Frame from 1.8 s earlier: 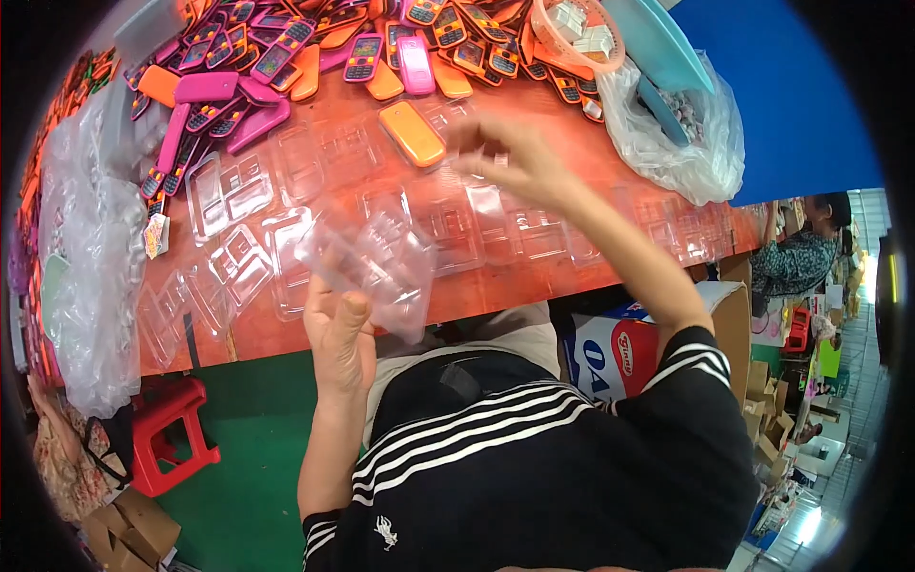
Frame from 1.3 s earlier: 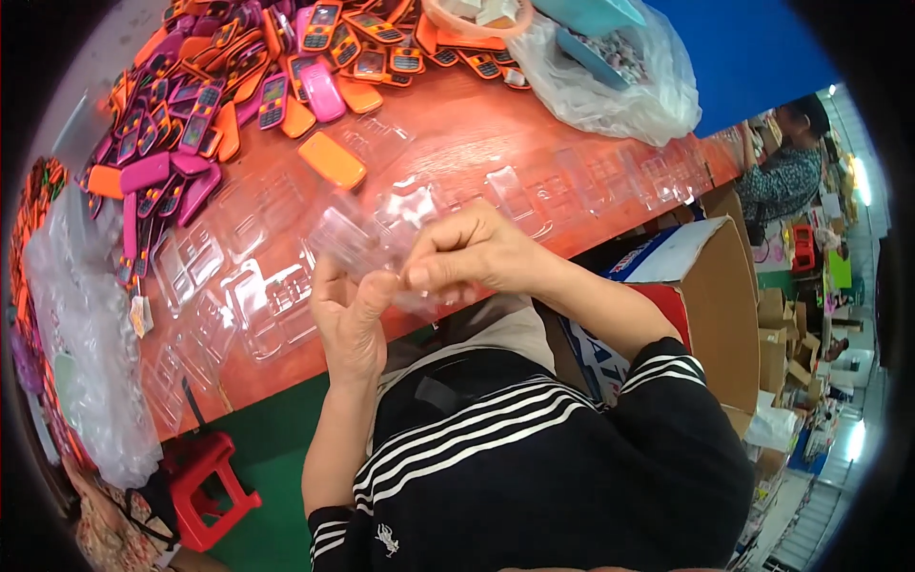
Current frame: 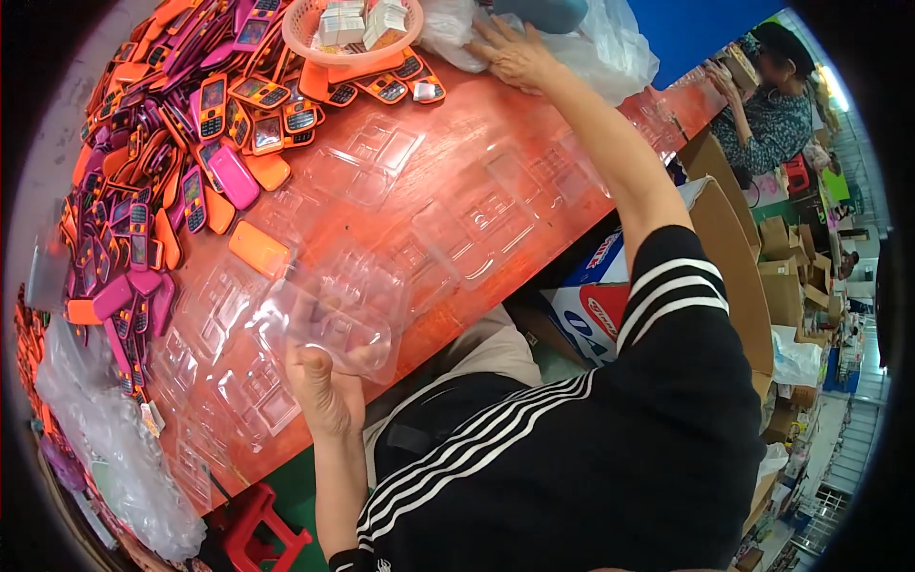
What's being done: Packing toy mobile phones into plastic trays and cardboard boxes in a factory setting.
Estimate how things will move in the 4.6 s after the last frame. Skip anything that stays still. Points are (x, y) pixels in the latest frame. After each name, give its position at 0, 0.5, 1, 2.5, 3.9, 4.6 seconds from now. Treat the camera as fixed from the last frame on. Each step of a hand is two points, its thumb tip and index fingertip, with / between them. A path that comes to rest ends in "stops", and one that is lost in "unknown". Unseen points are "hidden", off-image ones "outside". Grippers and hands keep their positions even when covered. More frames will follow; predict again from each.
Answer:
stack of clear plastic trays: (337, 312) (362, 268) (367, 254) (340, 314) (376, 248) (396, 259)
small white toy battery: (425, 92) (425, 92) (426, 90) (365, 134) (370, 150) (370, 150)
left hand: (305, 356)/(310, 284) (366, 278)/(349, 236) (363, 277)/(347, 222) (322, 335)/(317, 277) (377, 263)/(369, 221) (381, 254)/(370, 213)
right hand: (492, 58)/(468, 41) (416, 313)/(396, 286) (425, 95)/(435, 94) (369, 134)/(373, 126) (413, 259)/(405, 243) (470, 124)/(487, 122)

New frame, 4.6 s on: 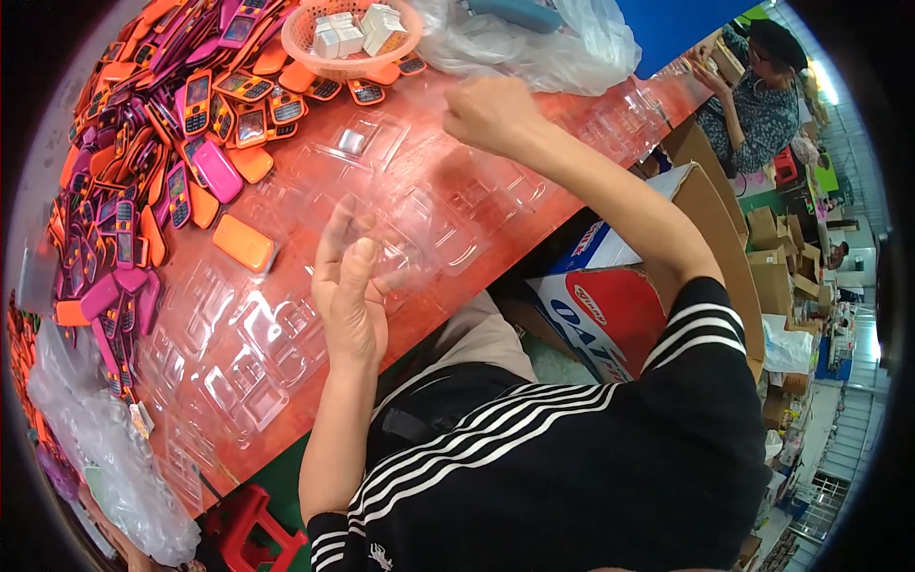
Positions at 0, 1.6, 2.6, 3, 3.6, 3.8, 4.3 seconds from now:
stack of clear plastic trays: (375, 246) (555, 113) (561, 93) (571, 88) (573, 97) (569, 99) (563, 103)
white plastic bag: (536, 43) (524, 47) (543, 24) (553, 18) (556, 25) (547, 31) (537, 35)
left hand: (358, 240)/(348, 202) (401, 248)/(416, 226) (324, 275)/(304, 253) (177, 365)/(160, 359) (180, 353)/(153, 339) (211, 313)/(188, 291) (268, 248)/(236, 215)
right hand: (447, 113)/(464, 111) (545, 64)/(540, 69) (562, 49)/(562, 54) (576, 55)/(574, 59) (582, 64)/(581, 67) (572, 69)/(571, 71) (572, 78)/(572, 79)

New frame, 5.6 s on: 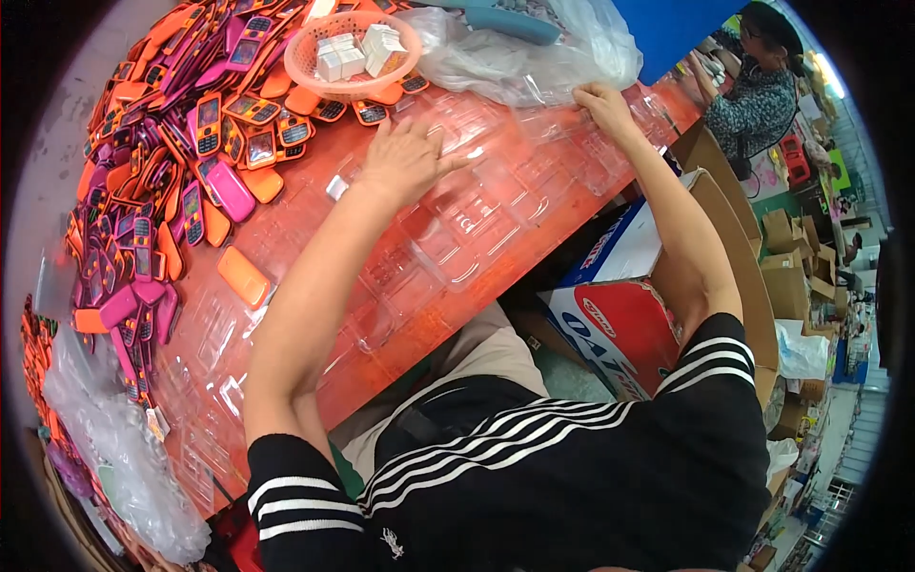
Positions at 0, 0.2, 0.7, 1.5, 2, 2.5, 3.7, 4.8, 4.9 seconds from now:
clear plastic tray: (460, 126) (452, 138) (424, 130) (426, 150) (426, 150) (426, 150) hidden hidden hidden
pink toy phone: (230, 190) (230, 190) (230, 190) (230, 190) (230, 190) (233, 189) (164, 372) (159, 409) (159, 409)
pink toy phone: (193, 213) (193, 213) (193, 213) (193, 213) (193, 213) (193, 213) (165, 479) (177, 437) (175, 437)
left hand: (456, 157)/(434, 132) (429, 180)/(409, 166) (427, 172)/(399, 172) (397, 216)/(373, 207) (205, 258)/(198, 257) (192, 244)/(185, 246) (162, 472)/(165, 464) (171, 435)/(186, 418) (174, 427)/(187, 420)
right hand: (573, 90)/(571, 94) (568, 87)/(566, 92) (529, 78)/(529, 80) (456, 87)/(458, 79) (309, 144)/(311, 129) (243, 183)/(251, 170) (146, 365)/(147, 346) (151, 398)/(149, 387) (153, 403)/(149, 396)

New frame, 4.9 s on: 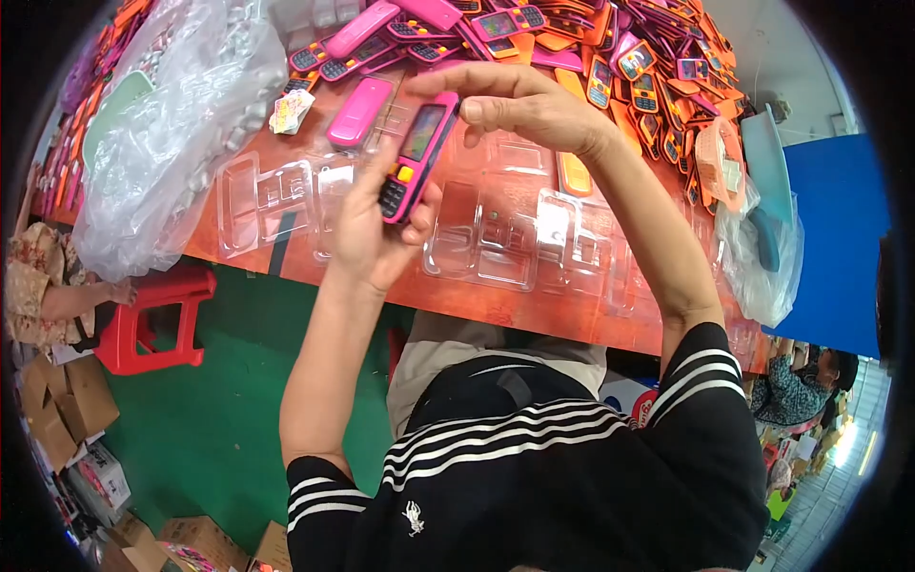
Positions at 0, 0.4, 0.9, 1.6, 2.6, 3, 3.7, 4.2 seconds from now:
pink toy phone: (417, 157) (492, 116) (480, 134) stops
pink toy phone: (360, 29) (360, 29) (367, 22) (164, 189) (239, 204) stops
pink toy phone: (426, 9) (426, 9) (426, 9) (298, 109) (270, 241) (300, 176) (342, 204) (342, 204)
left hand: (373, 144)/(421, 163) (370, 176)/(423, 183) (371, 38)/(356, 12) (182, 192)/(149, 185) (290, 249)/(267, 219) (239, 249)/(202, 225) (471, 81)/(462, 67) (510, 72)/(498, 59)
right hand: (460, 107)/(422, 91) (489, 76)/(485, 79) (468, 17)/(472, 13) (331, 77)/(318, 67) (259, 189)/(257, 180) (297, 136)/(286, 125) (538, 83)/(534, 79) (548, 47)/(545, 43)

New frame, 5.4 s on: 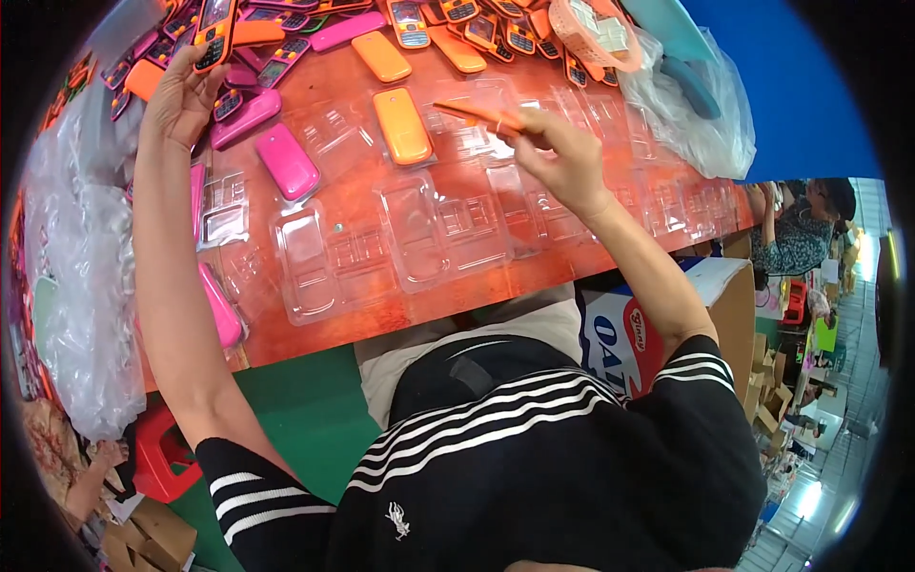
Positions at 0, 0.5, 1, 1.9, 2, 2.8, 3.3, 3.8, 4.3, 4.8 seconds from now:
orange toy phone: (483, 116) (340, 246) (303, 262) stops
orange toy phone: (254, 33) (254, 33) (254, 33) (483, 183) (473, 203) (410, 223) stops
orange toy phone: (214, 31) (222, 47) (233, 69) (309, 134) (334, 157) (396, 188) (527, 205) (512, 204) (519, 208) (510, 207)
orange toy phone: (456, 49) (456, 49) (456, 49) (456, 49) (456, 49) (456, 49) (456, 49) (456, 49) (454, 48) (580, 145)
left hand: (201, 46)/(207, 47) (179, 56)/(193, 51) (205, 85)/(224, 80) (279, 158)/(292, 149) (310, 182)/(323, 174) (380, 214)/(388, 197) (481, 217)/(518, 225) (483, 236)/(482, 220) (537, 254)/(531, 200) (521, 254)/(521, 204)
right hand: (517, 137)/(511, 114) (402, 260)/(373, 247) (346, 188)/(349, 128) (511, 188)/(523, 177) (499, 213)/(508, 186) (473, 183)/(470, 168) (560, 171)/(529, 142) (517, 162)/(515, 152) (436, 59)/(470, 44) (575, 162)/(595, 147)

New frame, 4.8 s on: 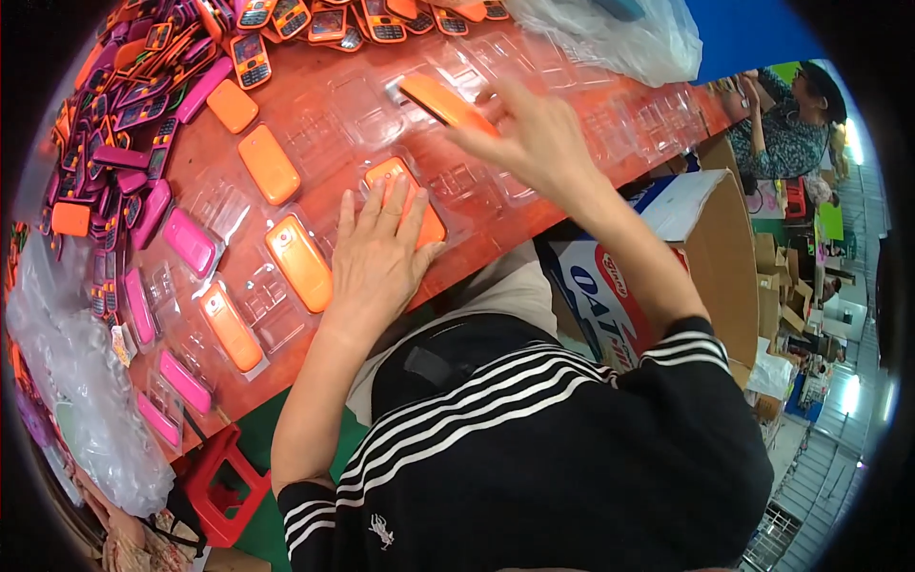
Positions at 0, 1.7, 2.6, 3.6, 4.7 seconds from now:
orange toy phone: (449, 109) hidden (492, 145) hidden hidden
bunch of pink and orange toy phones: hidden (157, 52) (176, 42) (177, 37) (182, 28)
left hand: (436, 245)/(419, 192) (193, 85)/(166, 64) (168, 105)/(157, 93) (187, 84)/(170, 96) (186, 83)/(169, 95)
right hand: (457, 129)/(483, 99) (199, 40)/(204, 28) (203, 52)/(204, 36) (199, 62)/(200, 46) (202, 71)/(208, 43)

